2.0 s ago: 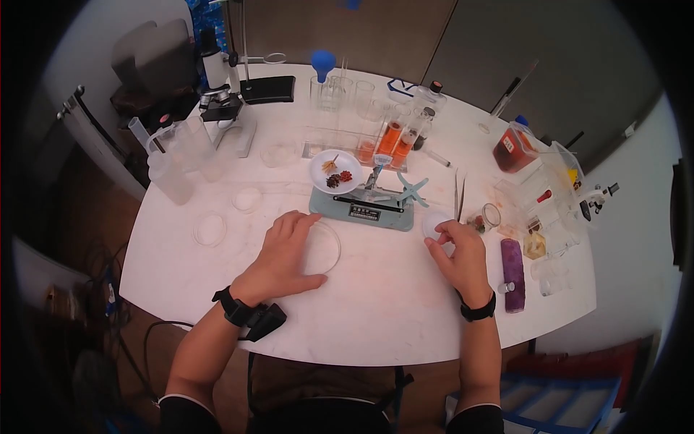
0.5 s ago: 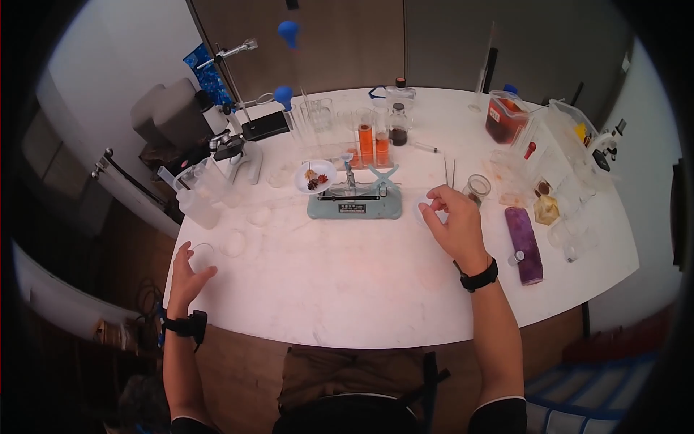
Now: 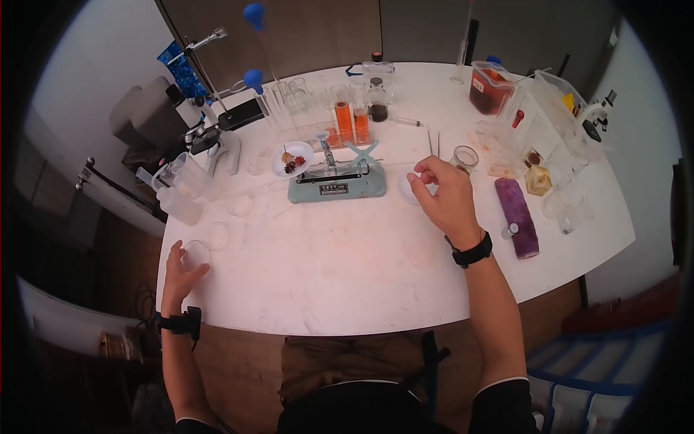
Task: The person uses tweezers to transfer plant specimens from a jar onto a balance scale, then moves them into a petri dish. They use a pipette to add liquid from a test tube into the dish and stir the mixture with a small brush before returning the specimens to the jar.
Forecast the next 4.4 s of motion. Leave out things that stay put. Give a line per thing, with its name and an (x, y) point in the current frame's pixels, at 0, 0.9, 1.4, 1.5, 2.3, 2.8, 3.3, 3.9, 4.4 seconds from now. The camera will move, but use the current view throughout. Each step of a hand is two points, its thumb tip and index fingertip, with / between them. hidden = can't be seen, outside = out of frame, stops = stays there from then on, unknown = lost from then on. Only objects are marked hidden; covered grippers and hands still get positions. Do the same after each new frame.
left hand: (205, 268)/(180, 241) (280, 232)/(279, 220) (286, 207)/(287, 207) (286, 206)/(288, 207) (302, 203)/(302, 210) stops
right hand: (416, 177)/(423, 172) (425, 180)/(421, 172) (424, 181)/(417, 173) (423, 182)/(416, 172) (364, 83)/(373, 84) (347, 89)/(354, 74) (350, 95)/(359, 83) (348, 95)/(360, 86) (329, 90)/(336, 74)

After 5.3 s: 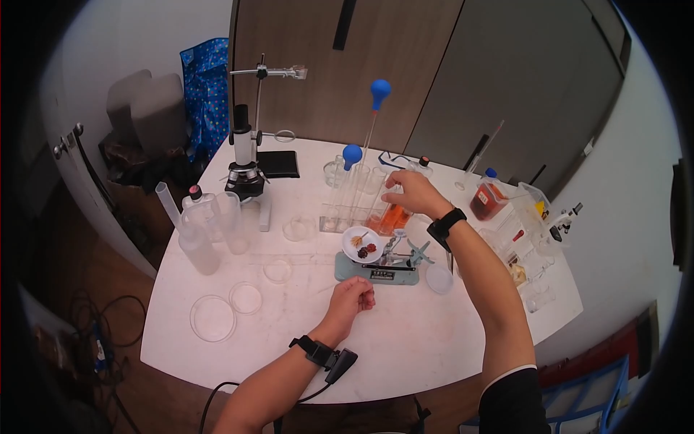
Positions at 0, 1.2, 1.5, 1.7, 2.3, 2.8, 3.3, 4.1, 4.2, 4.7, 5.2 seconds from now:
glass test tube with a little orange liquid: (381, 203) (448, 172) (484, 216) (481, 260) (424, 309) (403, 305) (397, 303) (394, 301) stops
left hand: (367, 283)/(370, 289) (365, 284)/(369, 289) (367, 284)/(368, 291) (366, 283)/(367, 290) (364, 283)/(368, 289) (369, 290)/(371, 292) (372, 288)/(384, 294) (371, 293)/(374, 293) (372, 295)/(375, 293) (385, 312)/(391, 293) (398, 314)/(398, 297)
right hand: (386, 198)/(392, 188) (465, 157)/(472, 155) (506, 204)/(509, 202) (499, 254)/(505, 241) (436, 311)/(445, 296) (414, 308)/(421, 291) (404, 309)/(414, 290) (402, 308)/(407, 290) stops

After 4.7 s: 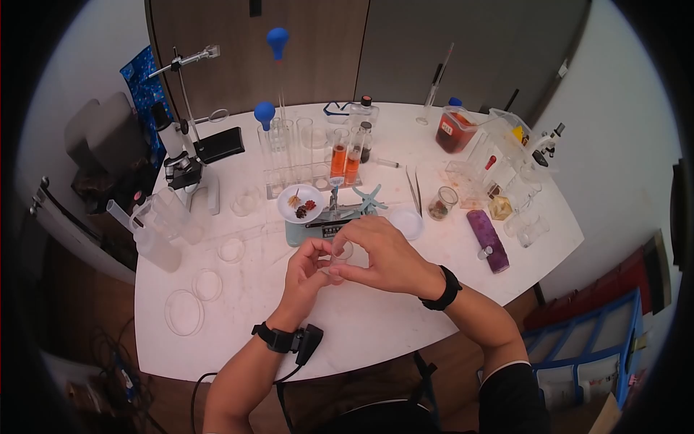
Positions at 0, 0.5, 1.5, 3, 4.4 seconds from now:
left hand: (331, 274)/(334, 252) (348, 274)/(345, 255) stops
right hand: (340, 270)/(345, 250) (339, 271)/(347, 251) (499, 156)/(501, 153) (492, 157)/(493, 160) (440, 99)/(446, 107)

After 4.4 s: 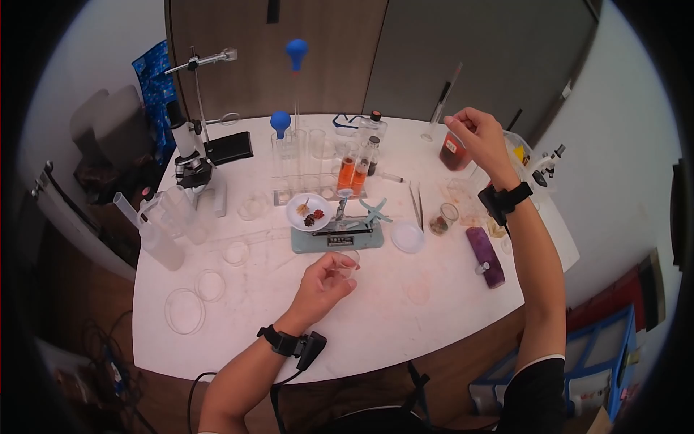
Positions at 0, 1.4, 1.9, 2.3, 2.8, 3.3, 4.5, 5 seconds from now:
long glass pipette with blue bulb: (297, 114) (293, 112) (299, 108) (302, 98) (313, 81) (344, 51) (468, 146) (463, 162)
left hand: (354, 284)/(352, 268) (356, 284)/(355, 270) (356, 284)/(355, 270) (356, 284)/(355, 270) (356, 284)/(356, 269) (355, 285)/(354, 269) (334, 288)/(347, 264) (345, 282)/(349, 262)
right hand: (449, 120)/(454, 128) (285, 53)/(300, 52) (295, 46)/(302, 48) (305, 25)/(314, 28) outside/(343, 2) outside (593, 62)/(567, 42) (592, 69)/(557, 41)

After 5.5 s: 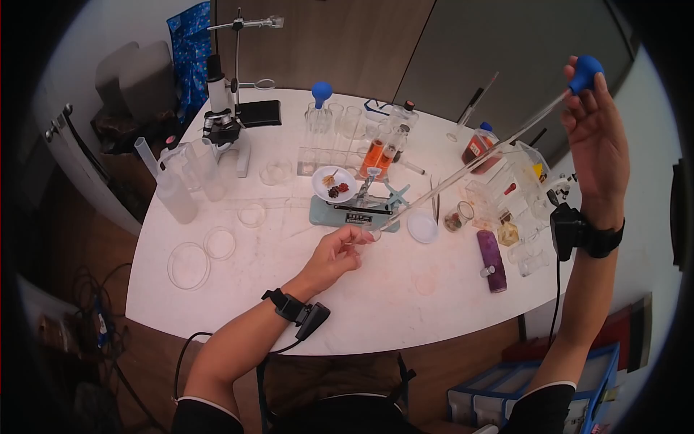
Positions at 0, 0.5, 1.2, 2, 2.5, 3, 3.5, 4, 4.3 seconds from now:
long glass pipette with blue bulb: (486, 157) (469, 156) (444, 160) (415, 168) (410, 168) (408, 171) (406, 176) (408, 181) (406, 184)
left hand: (362, 258)/(369, 240) (361, 260)/(371, 241) (353, 267)/(370, 242) (343, 259)/(365, 240) (354, 259)/(366, 241) (361, 262)/(371, 242) stops
right hand: (603, 86)/(573, 62) (591, 74)/(558, 54) (557, 66)/(523, 48) (479, 90)/(455, 71) (465, 97)/(446, 78) (461, 103)/(443, 83) (454, 107)/(438, 90) (452, 117)/(437, 97) (453, 122)/(438, 101)

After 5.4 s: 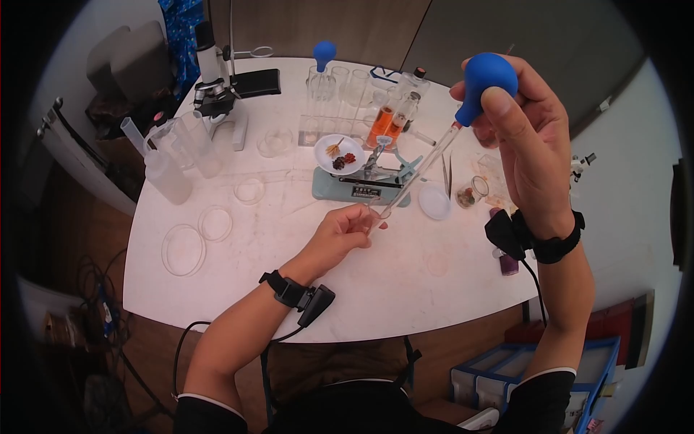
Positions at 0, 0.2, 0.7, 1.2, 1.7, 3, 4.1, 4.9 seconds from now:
long glass pipette with blue bulb: (432, 157) (432, 155) (434, 154) (441, 150) (455, 140) (480, 129) (508, 121) (516, 122)
right hand: (494, 92)/(469, 64) (492, 90)/(470, 67) (492, 87)/(463, 64) (501, 83)/(472, 60) (529, 65)/(496, 43) (592, 48)/(548, 19) unknown

